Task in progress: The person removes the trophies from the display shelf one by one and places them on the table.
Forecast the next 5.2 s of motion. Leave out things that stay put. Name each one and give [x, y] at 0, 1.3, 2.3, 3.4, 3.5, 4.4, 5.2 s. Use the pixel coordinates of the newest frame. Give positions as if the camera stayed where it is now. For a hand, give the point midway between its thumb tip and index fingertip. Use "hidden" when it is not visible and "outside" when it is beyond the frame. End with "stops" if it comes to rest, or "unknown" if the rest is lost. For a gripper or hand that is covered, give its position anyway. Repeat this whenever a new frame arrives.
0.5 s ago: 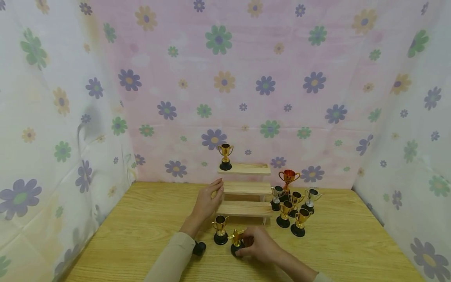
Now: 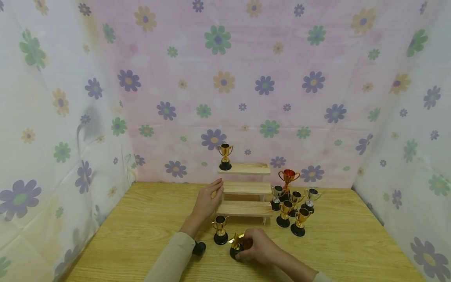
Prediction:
right hand: [235, 254] [237, 242] [238, 198] [226, 164] [224, 163] stops

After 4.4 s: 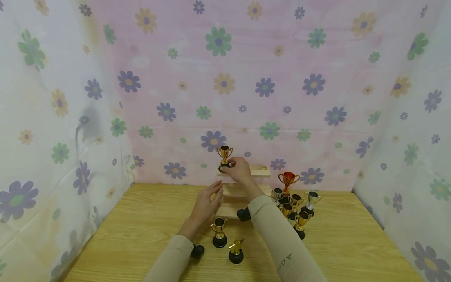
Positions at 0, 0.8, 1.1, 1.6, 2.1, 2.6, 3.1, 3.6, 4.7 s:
small gold cup trophy: [225, 159] [228, 160] [231, 162] [235, 166] [240, 172] [244, 182] [249, 190] [252, 205] [259, 231]
right hand: [219, 165] [221, 167] [225, 170] [230, 174] [233, 180] [236, 190] [242, 197] [245, 212] [252, 238]

